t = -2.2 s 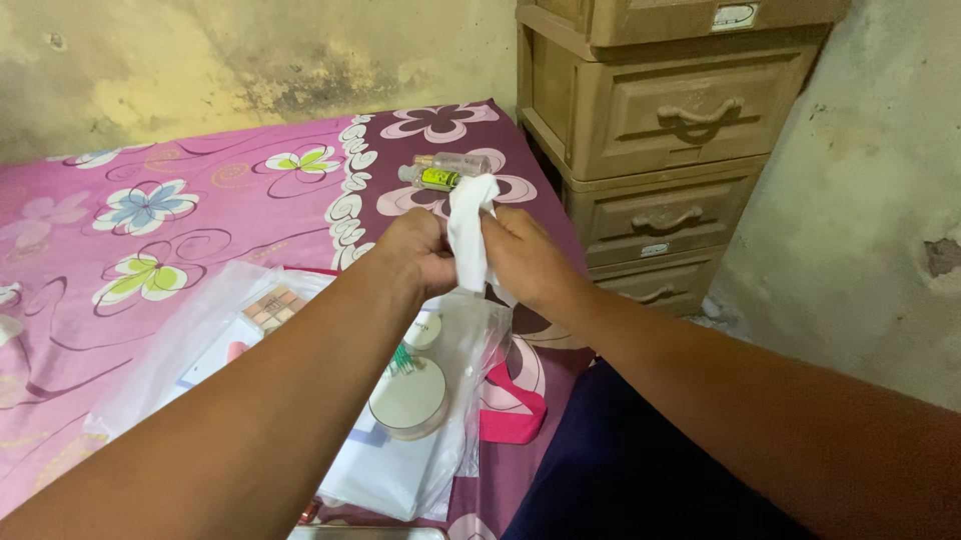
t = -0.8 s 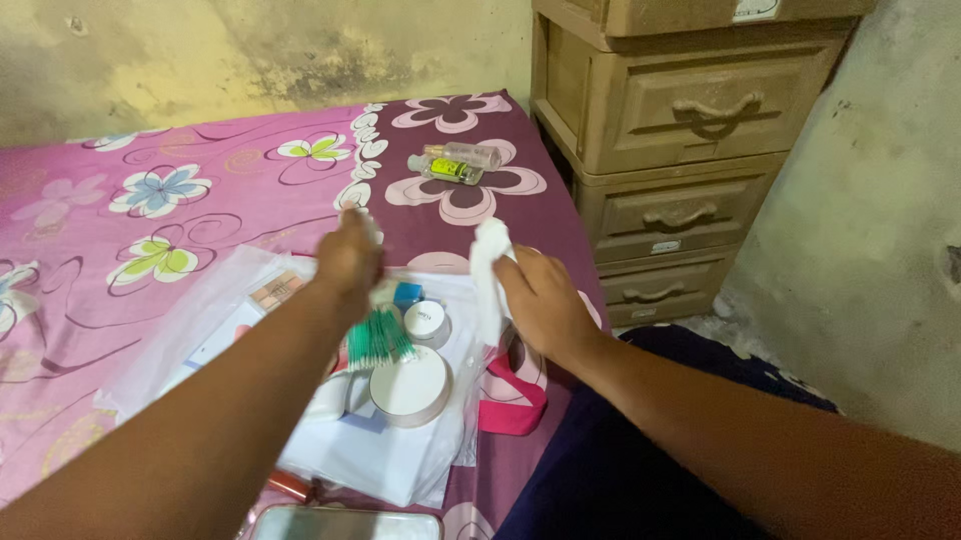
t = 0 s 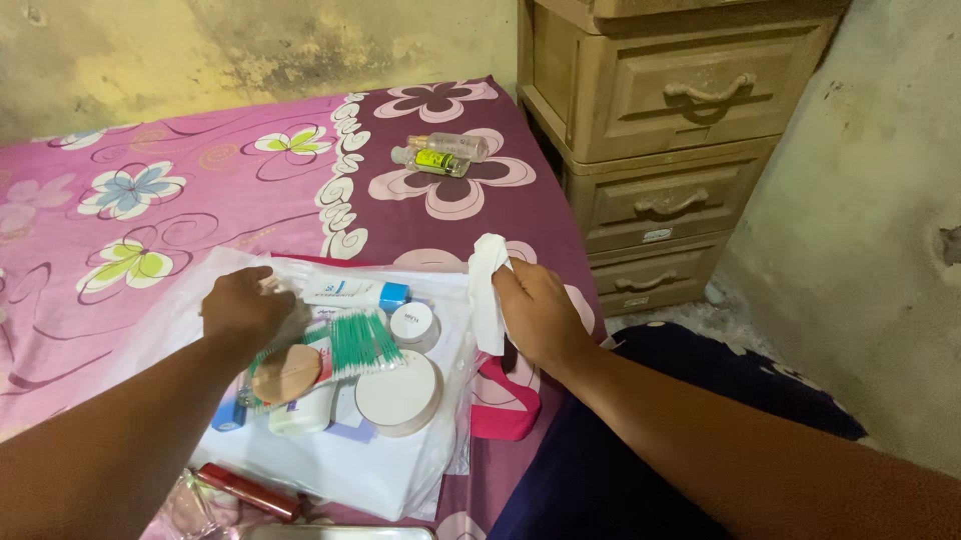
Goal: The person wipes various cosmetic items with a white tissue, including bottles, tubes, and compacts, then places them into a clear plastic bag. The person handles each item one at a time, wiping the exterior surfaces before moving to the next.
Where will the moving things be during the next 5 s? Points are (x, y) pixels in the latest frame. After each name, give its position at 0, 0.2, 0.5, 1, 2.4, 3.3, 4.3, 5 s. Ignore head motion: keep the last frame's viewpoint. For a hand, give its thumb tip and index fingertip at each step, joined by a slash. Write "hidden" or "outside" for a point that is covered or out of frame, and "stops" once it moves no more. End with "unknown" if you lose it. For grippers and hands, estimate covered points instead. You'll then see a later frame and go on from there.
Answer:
white tissue: (486, 288) (491, 286) (504, 285) (528, 275) (519, 269) (426, 204) (408, 219) (474, 221)
small white-capped container: (275, 285) hidden hidden hidden hidden (262, 314) stops
clear bottle with yellow-green label: (432, 159) (432, 159) (432, 159) (432, 159) (429, 176) (395, 193) (417, 295) (417, 256)
left hand: (287, 300)/(266, 273) (314, 257)/(280, 238) (402, 193)/(400, 195) (427, 174)/(442, 187) (447, 176)/(453, 181) (406, 223)/(430, 207) (408, 255)/(442, 249) (407, 214)/(433, 260)
right hand: (499, 268)/(494, 292) (506, 266)/(494, 288) (517, 267)/(506, 290) (545, 257)/(521, 278) (530, 251)/(518, 266) (417, 248)/(411, 240) (437, 219)/(413, 247) (494, 189)/(433, 201)

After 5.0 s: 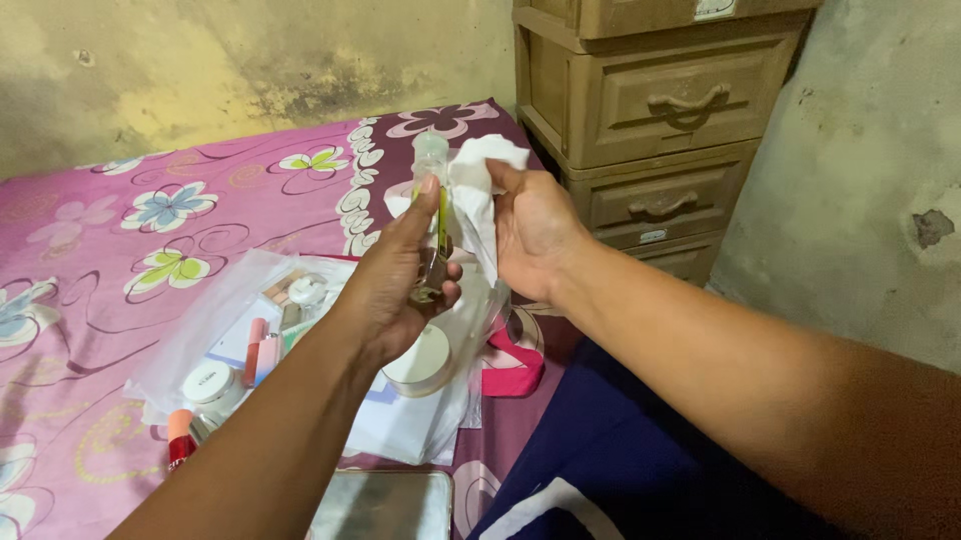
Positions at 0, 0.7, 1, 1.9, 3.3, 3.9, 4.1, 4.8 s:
white tissue: (478, 192) (431, 217) (468, 185) (543, 257) (520, 276) (521, 260) stops
clear bottle with yellow-green label: (435, 222) (426, 244) (457, 263) (452, 248) (465, 293) stops
pale pink bottle with gold cap: (454, 148) (454, 148) (454, 148) (454, 148) (454, 148) (440, 151) (435, 152) (422, 154)
left hand: (428, 185)/(448, 224) (420, 204)/(451, 206) (437, 232)/(471, 250) (474, 253)/(450, 278) (476, 189)/(473, 188) (514, 153)/(503, 101) (503, 151)/(477, 129) (456, 198)/(433, 198)
right hand: (491, 166)/(446, 178) (448, 233)/(440, 257) (479, 179)/(479, 196) (551, 248)/(535, 247) (526, 258)/(506, 265) (529, 242)/(510, 250) stops

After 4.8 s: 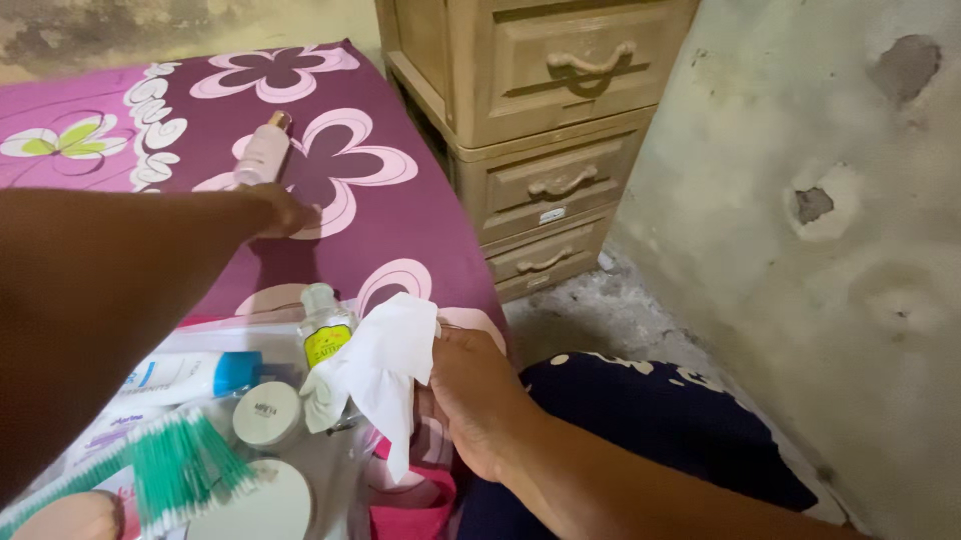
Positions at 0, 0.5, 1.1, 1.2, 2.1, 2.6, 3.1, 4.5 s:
white tissue: (386, 368) (385, 361) (381, 360) (381, 359) (272, 288) (273, 301) (305, 301) (230, 462)
pale pink bottle with gold cap: (264, 150) (275, 140) (285, 188) (265, 180) (288, 421) (277, 421) (284, 407) hidden
left hand: (324, 207)/(294, 204) (311, 186)/(284, 157) (263, 147)/(263, 158) (245, 144)/(260, 159) (257, 306)/(316, 299) (266, 344)/(335, 320) (253, 281)/(323, 270) (69, 531)/outside
right hand: (396, 338)/(369, 340) (396, 330)/(371, 342) (394, 322)/(370, 335) (415, 320)/(384, 322) (290, 275)/(287, 285) (298, 273)/(276, 283) (295, 310)/(266, 312) (229, 444)/(166, 456)

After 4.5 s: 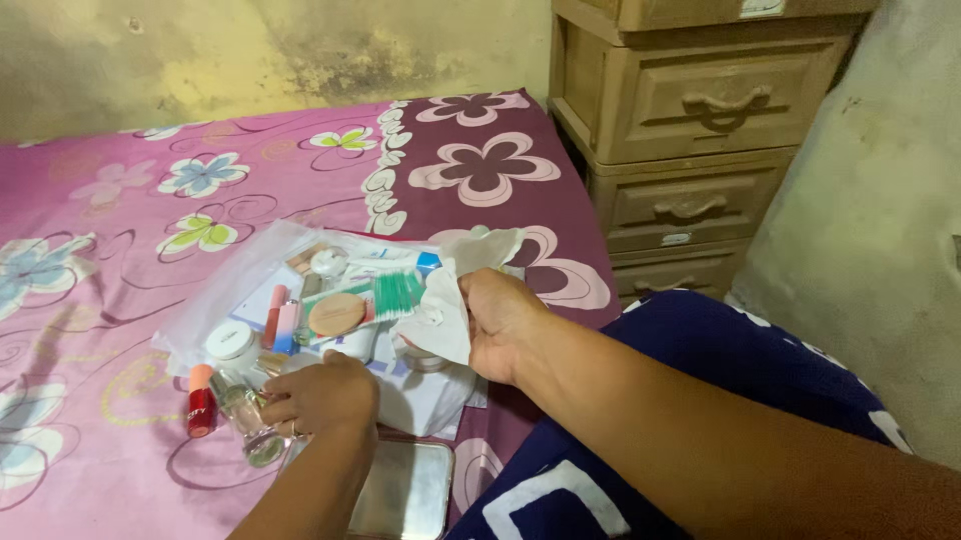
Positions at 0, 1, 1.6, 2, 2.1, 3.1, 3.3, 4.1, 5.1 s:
white tissue: (447, 300) (605, 179) (732, 52) outside outside outside outside outside outside
left hand: (331, 353)/(254, 398) (510, 142)/(547, 160) (710, 24)/(706, 30) outside outside outside outside outside outside
right hand: (449, 289)/(418, 288) (625, 128)/(578, 140) (733, 3)/(696, 21) outside outside outside outside outside outside

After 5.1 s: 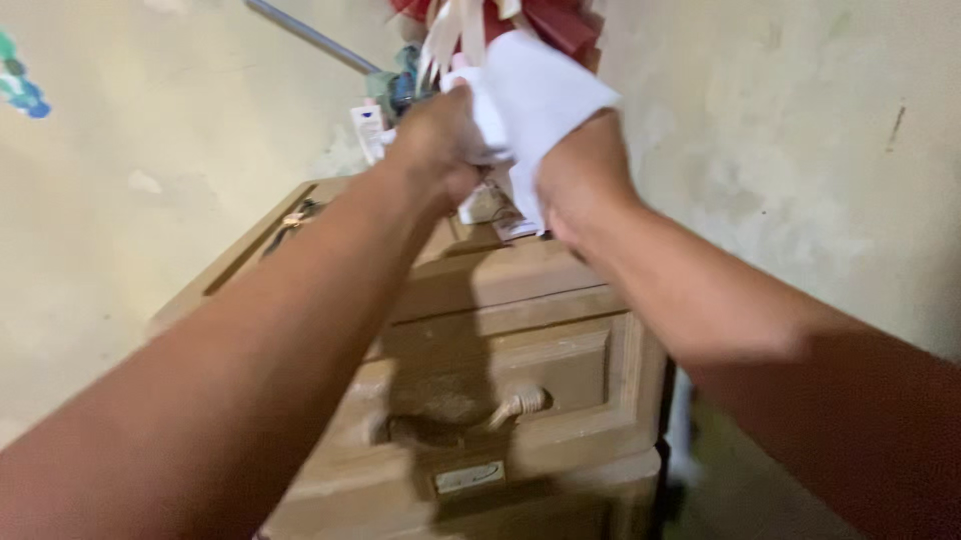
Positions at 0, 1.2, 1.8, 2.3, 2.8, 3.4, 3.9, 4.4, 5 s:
white tissue: (538, 105) (543, 125) (458, 136) (195, 216) outside outside outside outside outside
white bottle with pink cap: (480, 117) (512, 216) (402, 183) outside hidden hidden outside outside outside
left hand: (465, 84)/(493, 86) (513, 137)/(532, 180) (382, 131)/(432, 194) outside/(67, 180) outside outside outside outside outside
right hand: (517, 82)/(511, 76) (543, 94)/(526, 96) (472, 128)/(444, 115) (160, 216)/(154, 193) outside outside outside outside outside

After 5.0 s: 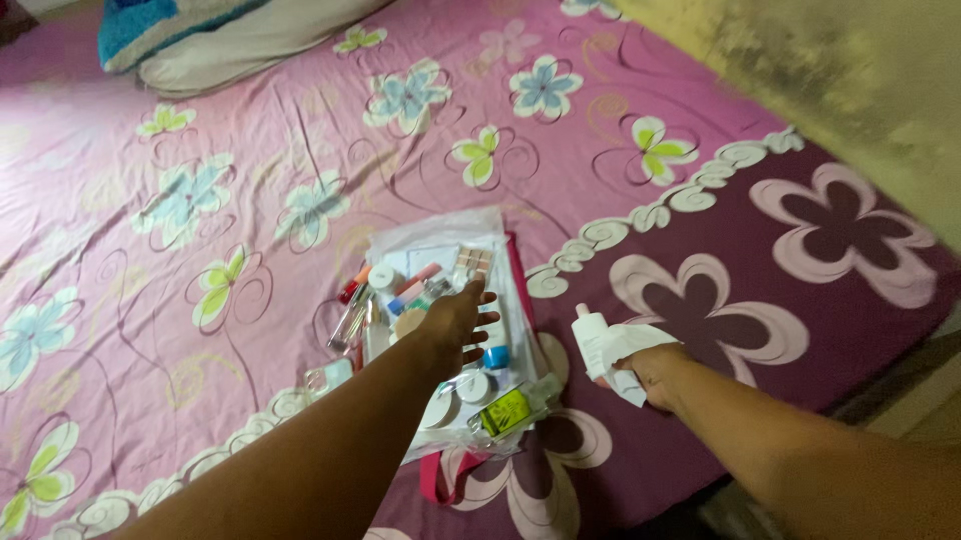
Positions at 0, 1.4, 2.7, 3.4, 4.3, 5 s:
white tissue: (631, 355) outside hidden hidden hidden hidden
white bottle with pink cap: (593, 343) (646, 487) stops
left hand: (479, 279)/(497, 299) outside unknown
right hand: (623, 348)/(611, 345) outside unknown

